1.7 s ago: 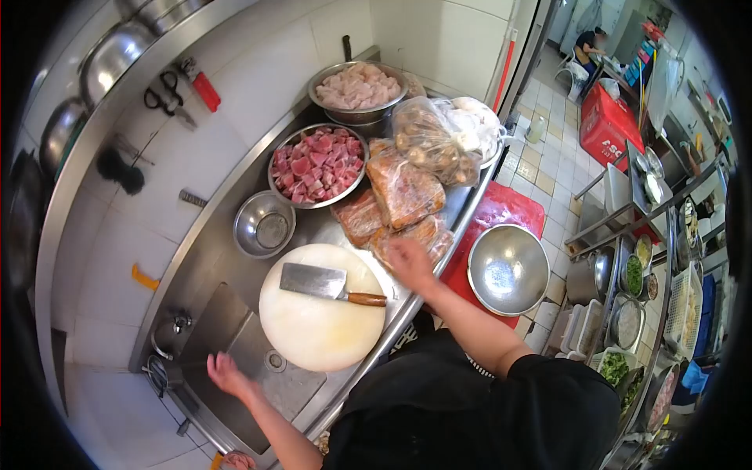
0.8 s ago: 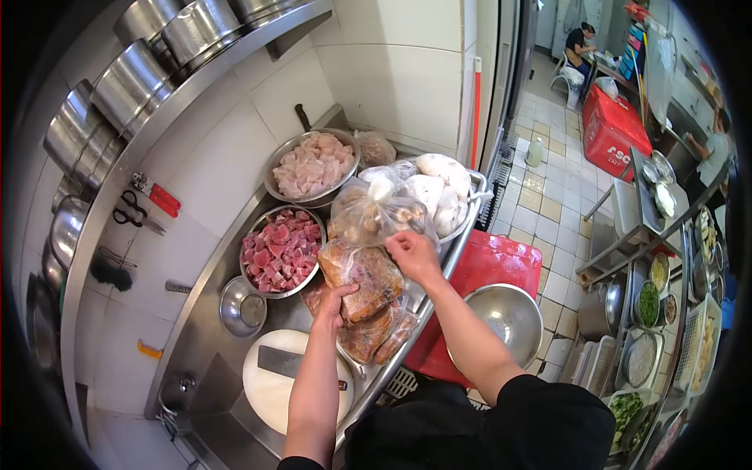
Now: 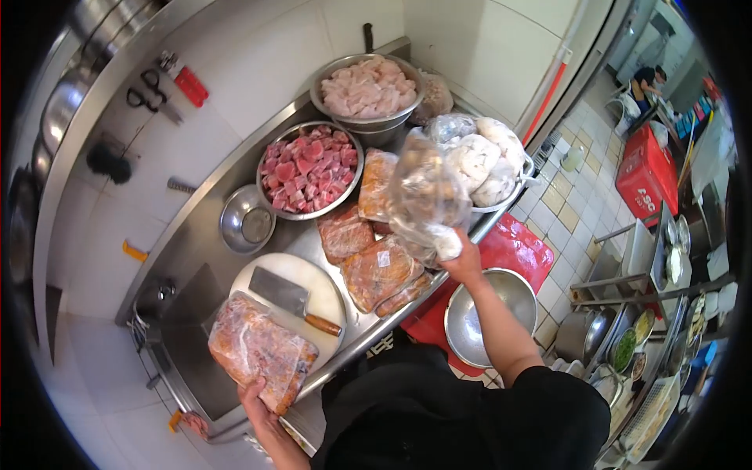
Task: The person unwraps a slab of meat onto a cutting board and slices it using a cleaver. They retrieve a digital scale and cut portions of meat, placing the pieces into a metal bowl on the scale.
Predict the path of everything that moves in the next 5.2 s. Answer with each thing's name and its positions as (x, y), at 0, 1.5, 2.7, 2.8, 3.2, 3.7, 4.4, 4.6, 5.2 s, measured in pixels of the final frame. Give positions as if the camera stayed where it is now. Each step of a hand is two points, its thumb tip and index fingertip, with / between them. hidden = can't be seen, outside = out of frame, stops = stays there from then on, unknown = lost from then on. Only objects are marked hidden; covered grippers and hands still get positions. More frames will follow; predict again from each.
cleaver with wooden handle: (288, 297) (225, 329) (337, 383) (341, 384) (356, 379) (342, 375) (342, 362) (346, 360) (365, 361)
slab of cured meat: (263, 350) (289, 322) (292, 313) (293, 313) (289, 314) (295, 308) (311, 295) (318, 283) (306, 295)
clear plastic wrapper: (263, 350) (253, 356) (261, 349) (263, 349) (264, 346) (266, 347) (262, 350) (269, 349) (245, 369)
left hand: (262, 380)/(252, 354) (277, 382)/(258, 356) (265, 369)/(259, 337) (264, 369)/(260, 337) (267, 368)/(257, 357) (272, 371)/(266, 369) (245, 327)/(237, 330) (259, 324)/(247, 332) (215, 326)/(201, 344)
right hand: (436, 252)/(446, 229) (233, 339)/(218, 320) (366, 407)/(348, 379) (371, 408)/(357, 380) (382, 402)/(373, 375) (368, 398)/(360, 371) (365, 391)/(361, 361) (372, 387)/(365, 357) (394, 390)/(386, 360)

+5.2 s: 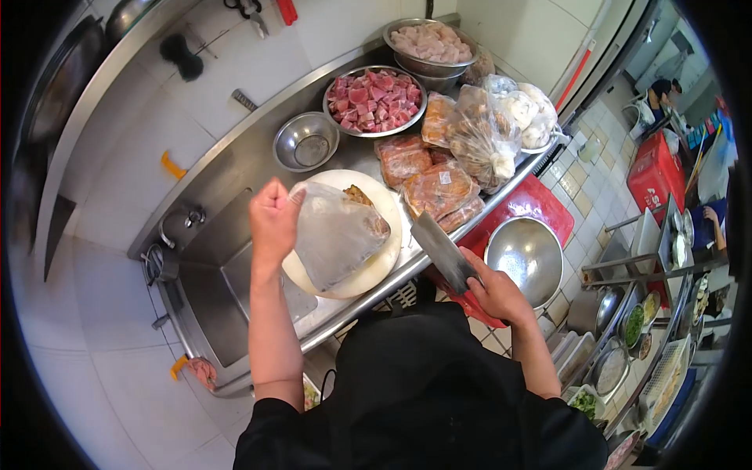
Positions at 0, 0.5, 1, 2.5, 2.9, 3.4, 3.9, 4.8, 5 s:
cleaver with wooden handle: (443, 251) (421, 256) (416, 257) (402, 223) (410, 240) (411, 247) (370, 210) (403, 208) (400, 229)
slab of cured meat: (356, 220) (330, 205) (354, 237) (354, 237) (354, 237) (343, 238) (328, 244) (307, 246) (306, 246)
clear plastic wrapper: (335, 233) (250, 234) (207, 289) hidden hidden hidden hidden hidden hidden
left hand: (303, 188)/(280, 208) (165, 221)/(159, 251) (58, 262)/(62, 251) (289, 444)/(283, 451) (298, 272)/(284, 264) (323, 241)/(300, 228) (324, 276)/(294, 267) (286, 261)/(262, 252) (282, 255)/(266, 247)
right hand: (472, 280)/(465, 246) (452, 277)/(444, 246) (444, 274)/(434, 244) (422, 241)/(415, 217) (432, 261)/(429, 239) (431, 272)/(429, 251) (395, 249)/(394, 224) (420, 239)/(424, 219) (422, 253)/(423, 235)

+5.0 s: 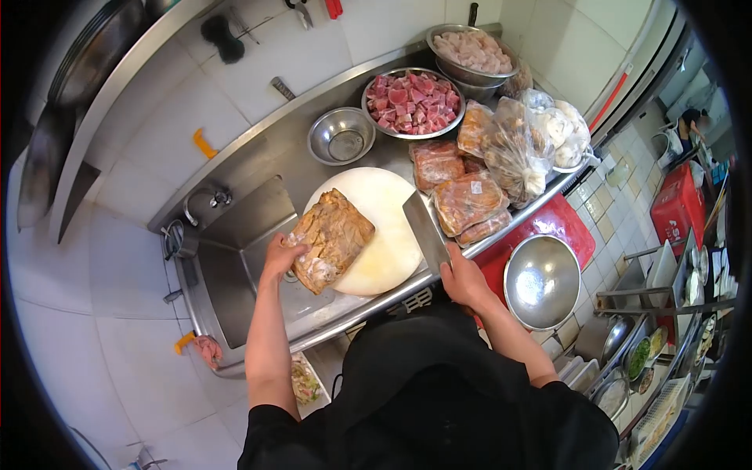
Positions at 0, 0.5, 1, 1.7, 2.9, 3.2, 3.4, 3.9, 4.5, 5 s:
cleaver with wooden handle: (428, 234) (425, 246) (427, 248) (429, 248) (417, 236) (431, 244) (432, 239) (398, 219) (379, 206) (377, 200)
slab of cured meat: (330, 240) (332, 245) (329, 243) (334, 240) (378, 216) (389, 239) (383, 243) (365, 249) stops
left hand: (306, 246)/(290, 236) (334, 202)/(339, 189) (334, 192)/(328, 188) (228, 313)/(232, 316) (364, 251)/(350, 228) (391, 292)/(397, 279) (365, 261)/(343, 244) (354, 257)/(325, 237) (372, 227)/(359, 204) (372, 227)/(359, 204)
right hand: (447, 260)/(450, 242) (444, 276)/(447, 257) (444, 279)/(448, 261) (449, 272)/(446, 259) (431, 265)/(435, 252) (436, 266)/(437, 252) (447, 262)/(453, 249) (418, 253)/(422, 243) (404, 248)/(405, 236) (396, 236)/(399, 231)

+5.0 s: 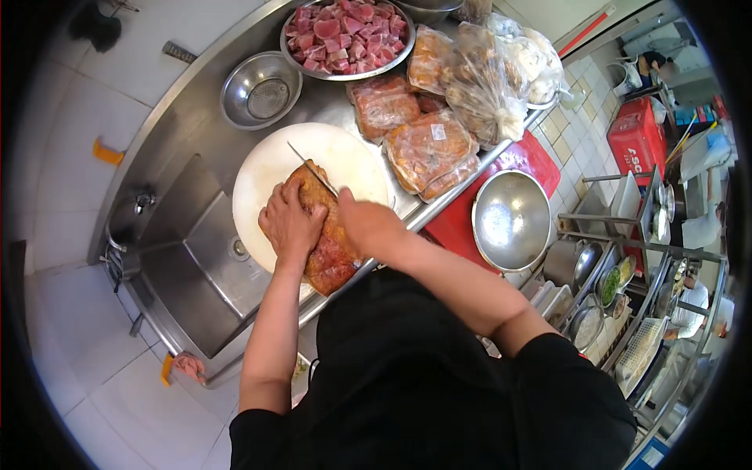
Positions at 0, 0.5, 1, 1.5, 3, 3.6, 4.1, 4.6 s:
cleaver with wooden handle: (317, 173) (338, 195) (328, 183) (322, 178) (307, 160) (351, 171) (340, 192) (347, 167)
thin strip of meat trimming: hidden hidden hidden hidden hidden (338, 181) (325, 172) (345, 156)
left hand: (317, 202)/(295, 177) (319, 203)/(295, 179) (317, 203)/(295, 179) (315, 201)/(293, 177) (315, 201)/(298, 181) (313, 202)/(296, 182) (299, 181)/(285, 179) (305, 191)/(289, 189)
right hand: (351, 216)/(353, 207) (374, 230)/(375, 219) (369, 223)/(367, 207) (358, 218)/(356, 203) (340, 192)/(338, 177) (385, 213)/(384, 196) (375, 217)/(371, 204) (383, 199)/(381, 186)

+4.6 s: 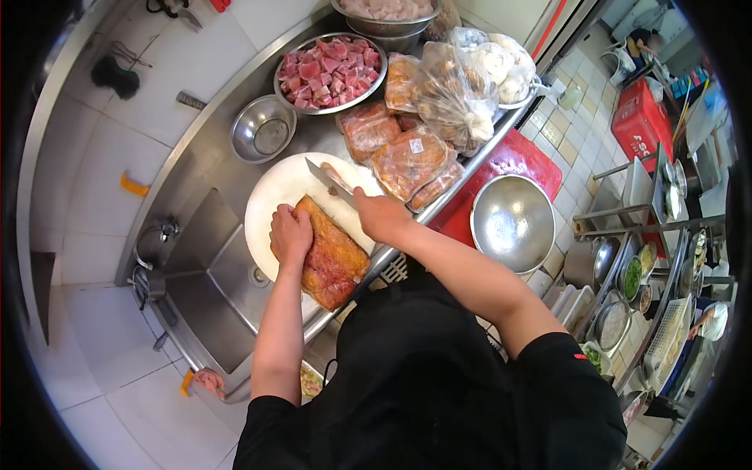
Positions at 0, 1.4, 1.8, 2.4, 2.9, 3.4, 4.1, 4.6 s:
cleaver with wooden handle: (333, 184) (422, 241) (430, 250) (426, 241) (357, 225) (322, 208) (279, 226) (279, 230)
slab of cured meat: (325, 253) (326, 252) (326, 251) (313, 239) stops
thin strip of meat trimming: (337, 179) (262, 129) stops
left hand: (301, 209)/(289, 209) (302, 286)/(354, 240) (304, 286)/(344, 230) (321, 269)/(291, 206) (302, 250)/(276, 264) (284, 250)/(267, 248) (290, 234)/(281, 219) (293, 234)/(280, 217)
right hand: (367, 209)/(364, 198) (446, 262)/(453, 257) (458, 272)/(461, 266) (454, 262)/(458, 259) (383, 248)/(387, 239) (354, 232)/(358, 222) (314, 257)/(313, 244) (310, 256)/(311, 245)

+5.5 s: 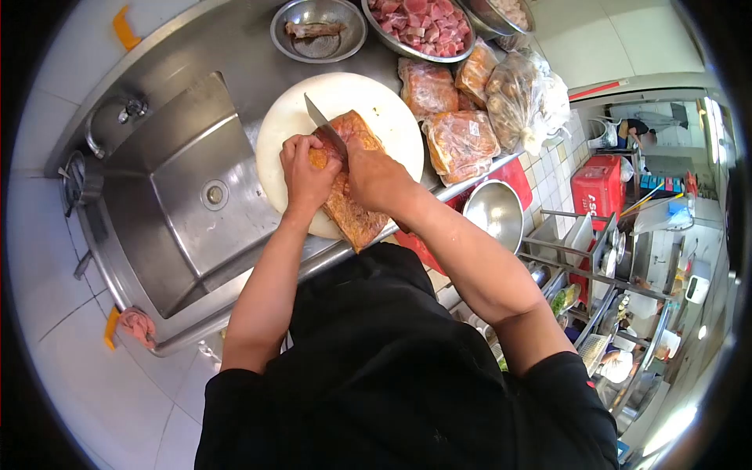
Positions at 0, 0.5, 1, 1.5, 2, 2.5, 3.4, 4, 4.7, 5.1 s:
cleaver with wooden handle: (328, 130) (341, 149) (370, 191) (372, 193) (369, 184) (359, 167) (404, 171) (431, 173) (371, 166) (369, 162)
slab of cured meat: (350, 180) (353, 181) (356, 183) (360, 184) (359, 181) (360, 179) (358, 201) (351, 178) stops
left hand: (334, 160)/(320, 144) (333, 153)/(316, 143) (332, 156)/(318, 146) (333, 156)/(318, 147) (331, 155)/(315, 147) (330, 153)/(315, 146) (332, 202)/(364, 161) (359, 202)/(338, 164) (361, 199)/(352, 160) (362, 196)/(352, 160)
right hand: (360, 170)/(360, 152) (372, 190)/(374, 176) (392, 238)/(402, 224) (400, 237)/(405, 214) (390, 228)/(395, 220) (381, 205)/(384, 191) (428, 195)/(430, 183) (451, 205)/(452, 200) (401, 217)/(399, 204) (401, 215)/(398, 203)

